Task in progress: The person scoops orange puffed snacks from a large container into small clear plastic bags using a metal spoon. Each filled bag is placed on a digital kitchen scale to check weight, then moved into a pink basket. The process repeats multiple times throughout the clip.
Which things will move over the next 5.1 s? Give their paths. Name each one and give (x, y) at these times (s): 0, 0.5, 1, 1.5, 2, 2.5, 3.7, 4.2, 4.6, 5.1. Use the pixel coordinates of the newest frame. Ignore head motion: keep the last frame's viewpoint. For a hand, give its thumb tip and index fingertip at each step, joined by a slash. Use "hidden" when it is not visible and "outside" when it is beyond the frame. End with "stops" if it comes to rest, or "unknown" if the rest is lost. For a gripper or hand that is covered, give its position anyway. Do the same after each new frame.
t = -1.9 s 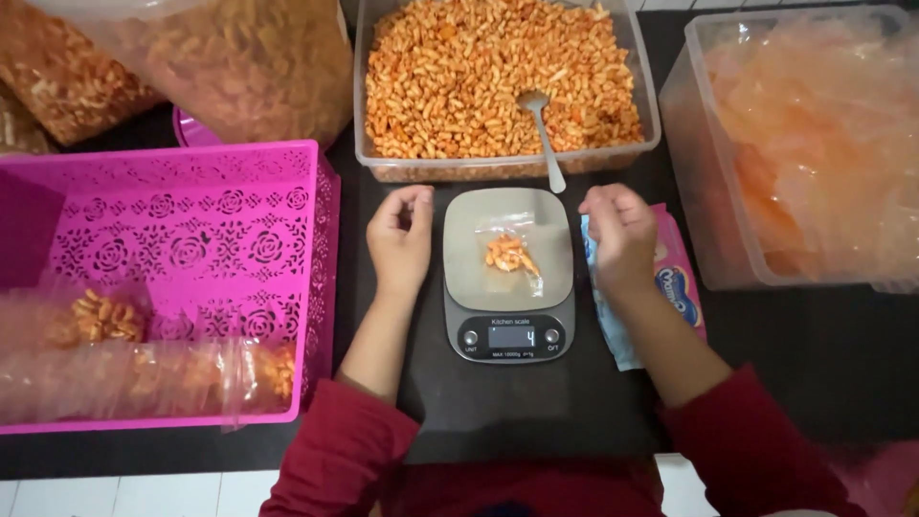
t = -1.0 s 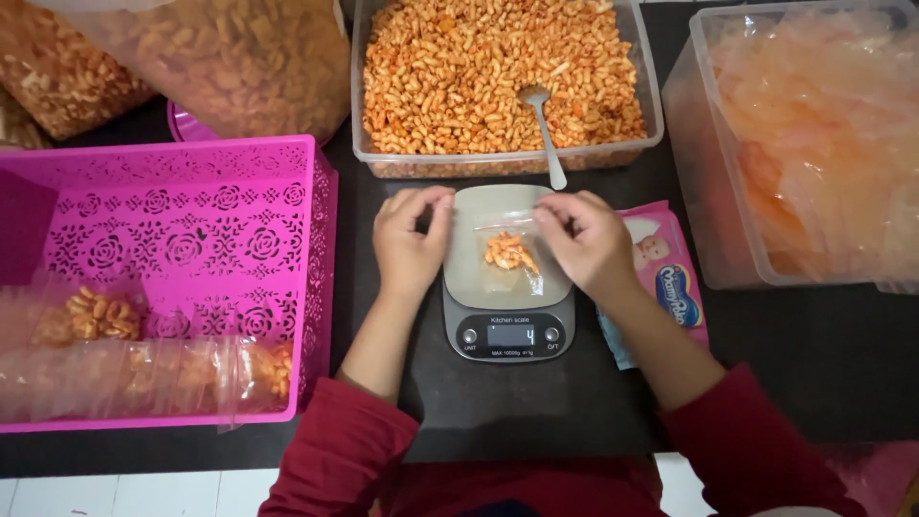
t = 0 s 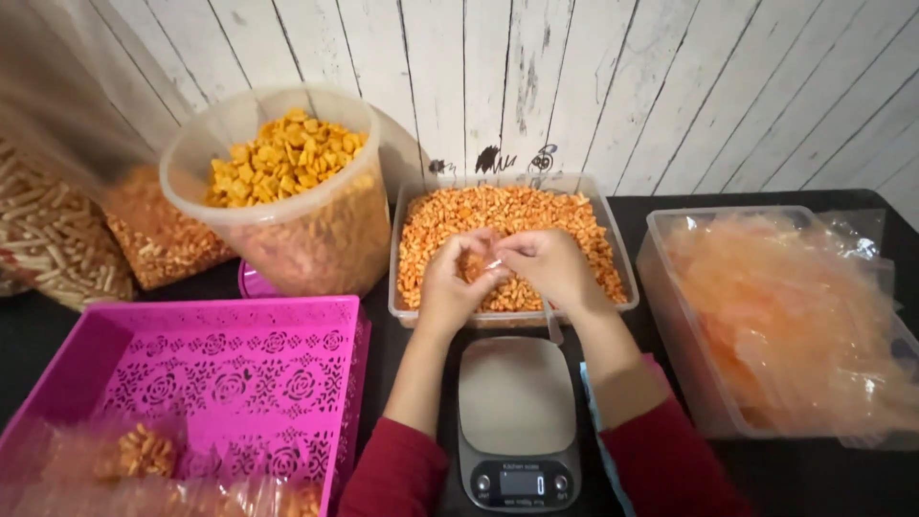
metal spoon: (551, 319) (532, 296) (569, 207) (550, 220) (534, 225) (524, 233) (505, 217) (535, 264) (557, 298) (553, 291)
small clear snack bag: (481, 263) (459, 244) (455, 244) (455, 244) (456, 242) (457, 244) (467, 247) (458, 246) (496, 294) (515, 401)
left hand: (508, 271)/(484, 255) (488, 248)/(460, 217) (487, 247)/(462, 220) (486, 246)/(461, 221) (485, 247)/(462, 222) (487, 245)/(463, 220) (503, 259)/(468, 219) (461, 232)/(462, 214) (486, 268)/(499, 264) (497, 378)/(496, 370)
right hand: (498, 257)/(489, 245) (539, 297)/(524, 303) (572, 194)/(575, 215) (559, 212)/(553, 215) (538, 219)/(535, 219) (526, 218)/(523, 226) (513, 202)/(507, 206) (546, 256)/(538, 248) (529, 324)/(541, 280) (534, 373)/(532, 367)

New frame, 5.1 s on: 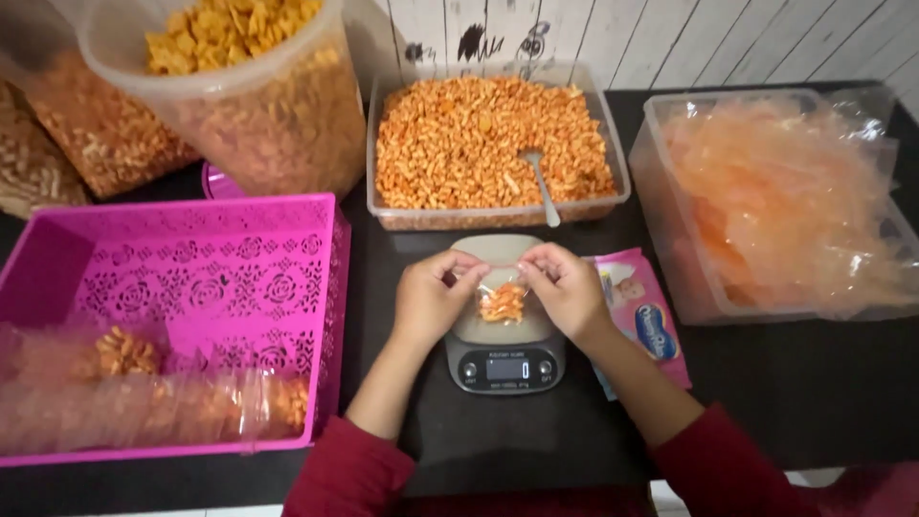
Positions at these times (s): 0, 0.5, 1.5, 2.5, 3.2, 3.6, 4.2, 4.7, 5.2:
small clear snack bag: (501, 294) (502, 291) (506, 294) (143, 355) stops
left hand: (483, 272)/(482, 263) (433, 245)/(432, 249) (513, 274)/(499, 260) (102, 364)/(116, 354) (359, 161)/(336, 159) (431, 161)/(427, 152) (424, 179)/(427, 172) (426, 181)/(430, 175) (443, 180)/(435, 166)
right hand: (520, 267)/(519, 261) (557, 245)/(549, 235) (561, 244)/(557, 235) (560, 242)/(555, 236) (559, 247)/(553, 241) (550, 244)/(544, 236) (740, 209)/(725, 190) (800, 156)/(796, 157) (662, 61)/(653, 46)

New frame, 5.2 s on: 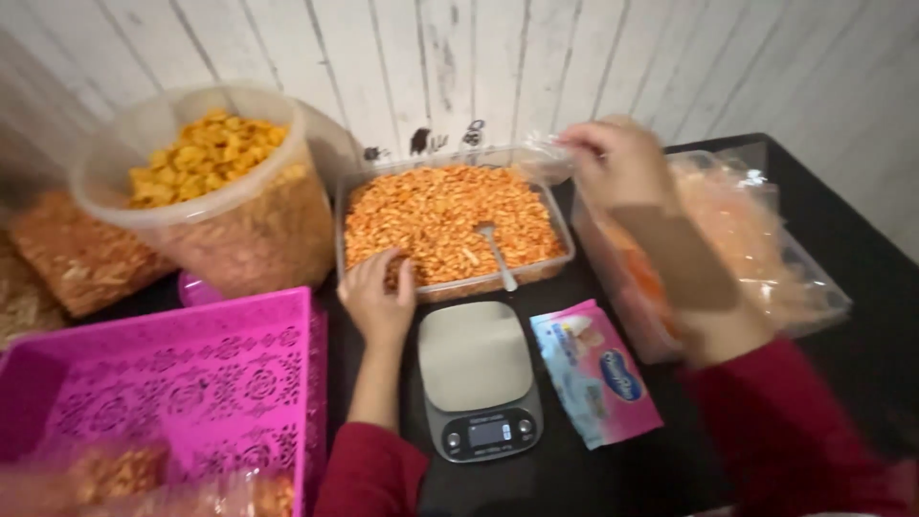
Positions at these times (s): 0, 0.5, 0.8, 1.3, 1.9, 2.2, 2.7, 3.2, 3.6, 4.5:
metal spoon: (497, 254) (497, 254) (497, 254) (497, 254) (493, 254) (484, 257) (500, 175) (478, 196) (471, 199) (482, 167)
small clear snack bag: (540, 158) (432, 245) (410, 219) (420, 234) (405, 233) stops
left hand: (407, 262)/(398, 251) (430, 239)/(429, 229) (420, 225)/(402, 236) (455, 249)/(419, 210) (436, 232)/(414, 211) (430, 226)/(406, 205) (428, 227)/(402, 208) (428, 228)/(402, 210) (432, 226)/(402, 208) (437, 231)/(403, 209)
right hand: (572, 150)/(562, 139) (427, 229)/(423, 219) (436, 204)/(426, 196) (429, 229)/(415, 225) (501, 243)/(486, 244) (489, 247)/(477, 258) (508, 150)/(511, 166) (497, 168)/(492, 181) (493, 173)/(490, 182) (503, 137)/(497, 154)

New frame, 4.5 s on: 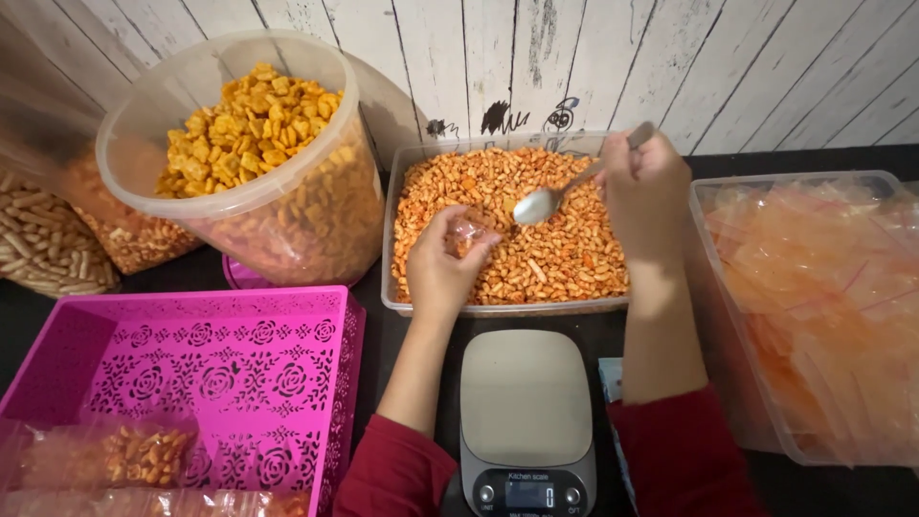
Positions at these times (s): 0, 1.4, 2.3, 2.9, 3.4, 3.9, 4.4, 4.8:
metal spoon: (580, 178) (573, 170) (557, 188) (501, 205) (525, 212) (525, 214) (541, 208) (568, 177)
small clear snack bag: (464, 234) (465, 236) (458, 232) (465, 236) (448, 231) (445, 232) (448, 229) (461, 234)
left hand: (506, 243)/(469, 210) (506, 240)/(469, 208) (497, 234)/(461, 206) (508, 243)/(472, 208) (480, 225)/(448, 203) (473, 224)/(443, 203) (477, 224)/(447, 203) (497, 235)/(465, 209)
right hand: (616, 140)/(602, 160) (613, 133)/(598, 149) (592, 157)/(578, 184) (522, 192)/(510, 195) (549, 178)/(544, 191) (551, 181)/(544, 192) (569, 177)/(565, 192) (608, 143)/(598, 160)

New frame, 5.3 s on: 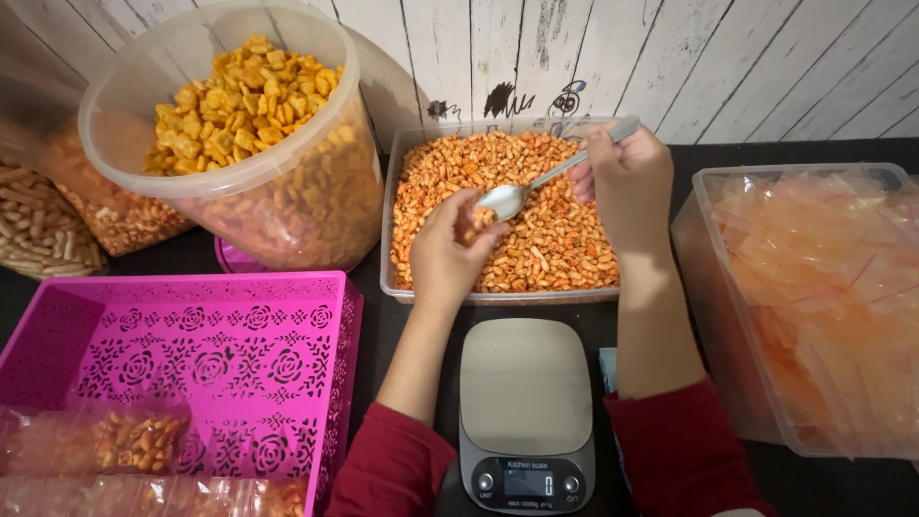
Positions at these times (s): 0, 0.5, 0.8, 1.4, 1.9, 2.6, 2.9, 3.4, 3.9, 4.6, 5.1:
metal spoon: (557, 171) (563, 163) (593, 198) (577, 328) (571, 364) (571, 364) (571, 364) (571, 364) (571, 364) (571, 364) (556, 286)
small clear snack bag: (472, 221) (459, 221) (461, 234) (510, 303) (530, 396) (528, 392) (528, 392) (528, 392) (528, 392) (510, 290) (485, 225)
left hand: (513, 232)/(478, 194) (489, 214)/(467, 182) (434, 191)/(467, 182) (517, 267)/(517, 262) (522, 368)/(511, 364) (442, 318)/(444, 313) (442, 318)/(445, 314) (445, 320)/(449, 316) (458, 329)/(460, 324) (512, 292)/(488, 301) (506, 236)/(490, 197)
right hand: (597, 135)/(583, 148) (623, 128)/(621, 142) (613, 168)/(608, 184) (570, 318)/(560, 279) (546, 361)/(547, 354) (621, 342)/(621, 327) (624, 337)/(624, 328) (582, 348)/(572, 332) (543, 366)/(542, 348) (539, 295)/(527, 280) (554, 240)/(524, 221)

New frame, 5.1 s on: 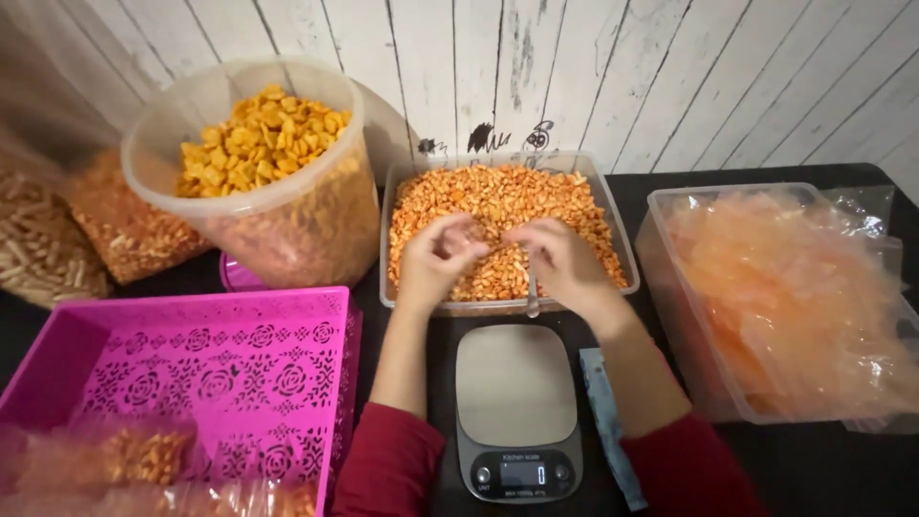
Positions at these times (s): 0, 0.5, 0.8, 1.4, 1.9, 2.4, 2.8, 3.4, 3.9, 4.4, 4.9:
metal spoon: (533, 280) (547, 197) (515, 217) (538, 209) (517, 194) (532, 280) stops
small clear snack bag: (471, 241) (434, 234) (436, 234) (438, 235) (448, 233) (456, 251) (509, 344) (514, 396) (514, 396) (515, 395) (339, 417)
left hand: (490, 250)/(474, 217) (470, 230)/(444, 209) (472, 231)/(443, 208) (476, 236)/(447, 212) (485, 244)/(449, 206) (435, 216)/(452, 208) (514, 305)/(516, 309) (459, 346)/(459, 347) (425, 335)/(428, 336) (511, 372)/(503, 338) (314, 420)/(309, 431)
right hand: (531, 252)/(505, 236) (551, 178)/(562, 204) (540, 194)/(534, 205) (566, 192)/(555, 200) (542, 179)/(536, 188) (530, 300)/(528, 279) (533, 324)/(533, 292) (545, 363)/(546, 343) (584, 342)/(570, 344) (588, 345)/(577, 337) (587, 332)/(577, 340)

